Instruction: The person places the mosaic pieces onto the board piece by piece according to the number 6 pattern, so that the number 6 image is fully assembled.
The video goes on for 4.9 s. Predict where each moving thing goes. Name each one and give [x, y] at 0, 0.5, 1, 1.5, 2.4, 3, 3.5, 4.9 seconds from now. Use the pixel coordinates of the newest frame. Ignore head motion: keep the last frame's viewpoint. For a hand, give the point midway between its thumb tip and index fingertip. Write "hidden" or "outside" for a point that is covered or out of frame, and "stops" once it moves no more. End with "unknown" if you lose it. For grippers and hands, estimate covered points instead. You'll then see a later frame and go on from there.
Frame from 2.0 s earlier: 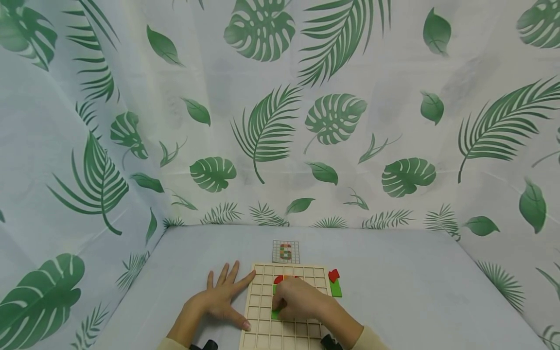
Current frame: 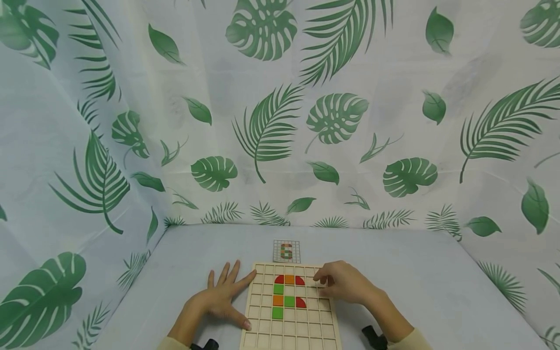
green square tile: [338, 293] [338, 293] [336, 292] [336, 292] [338, 296] [337, 293] [323, 285] [302, 311]
right hand: [325, 287] [337, 285] [343, 288] [344, 291] [348, 297] [345, 292] [331, 281] [308, 306]

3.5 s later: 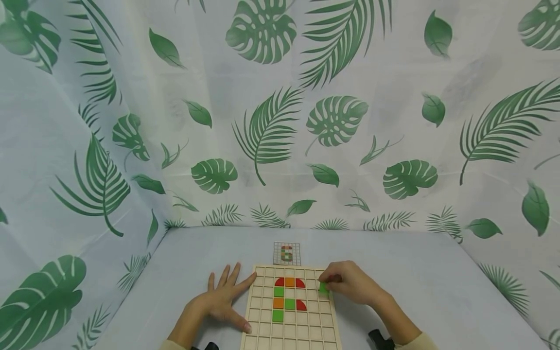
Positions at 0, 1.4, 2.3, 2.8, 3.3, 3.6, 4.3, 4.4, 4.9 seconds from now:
green square tile: [324, 288] [302, 314] stops
right hand: [331, 284] [308, 308] [308, 314] [310, 316] [310, 317] [307, 310] [316, 285] [318, 282] [329, 274]

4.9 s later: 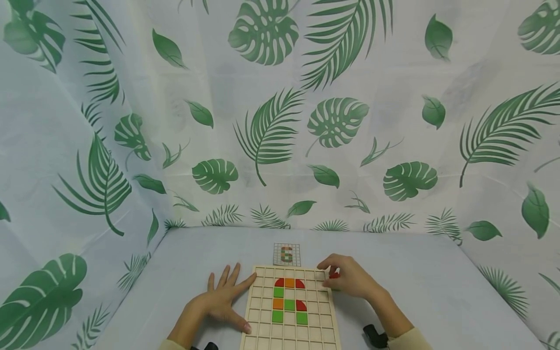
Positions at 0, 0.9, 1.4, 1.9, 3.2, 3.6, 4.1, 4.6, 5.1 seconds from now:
red quarter-circle tile: [333, 277] [333, 277] [335, 280] [334, 281] [309, 281] [287, 296] [279, 315] [278, 327] [277, 330]
right hand: [329, 275] [341, 276] [340, 282] [340, 284] [316, 281] [296, 295] [285, 312] [283, 322] [282, 326]

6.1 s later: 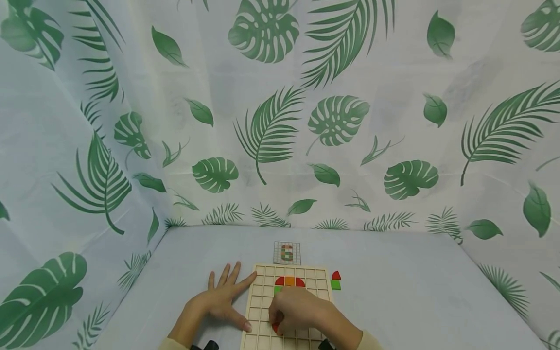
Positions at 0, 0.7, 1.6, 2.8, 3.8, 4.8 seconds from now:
green square tile: [336, 285] [336, 285] [336, 285] [337, 287] [339, 288] [322, 285]
right hand: [284, 330] [289, 308] [332, 272] [343, 289] [344, 291] [326, 284]

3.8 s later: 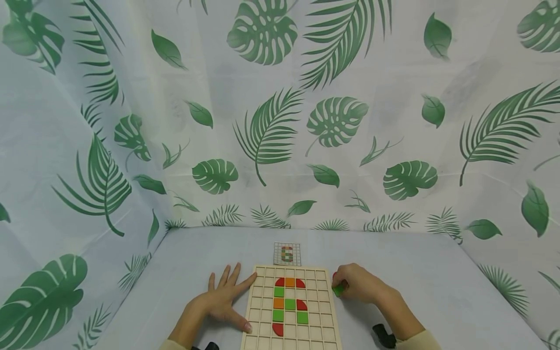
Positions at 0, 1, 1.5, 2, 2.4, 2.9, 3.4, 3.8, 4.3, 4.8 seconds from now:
green square tile: [339, 289] [322, 285] [311, 291] [302, 302] [295, 313] [291, 324] [291, 330] stops
right hand: [344, 292] [326, 285] [316, 292] [307, 304] [301, 316] [297, 326] [296, 332] stops

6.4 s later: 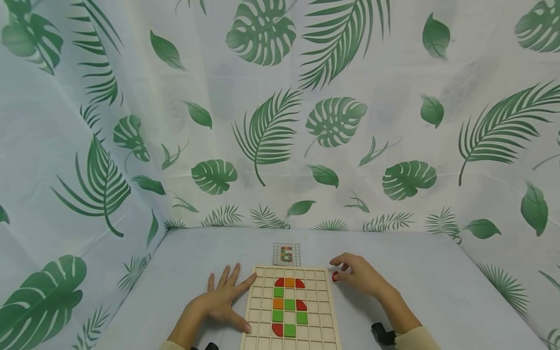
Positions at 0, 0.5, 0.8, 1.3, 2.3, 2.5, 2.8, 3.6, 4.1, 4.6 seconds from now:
red quarter-circle tile: [335, 276] [336, 277] [337, 279] [339, 280] [324, 286] [319, 291] [314, 297] [304, 322] [306, 330] [303, 331]
right hand: [340, 269] [343, 275] [344, 280] [347, 282] [332, 285] [326, 291] [322, 298] [312, 321] [313, 329] [313, 330]

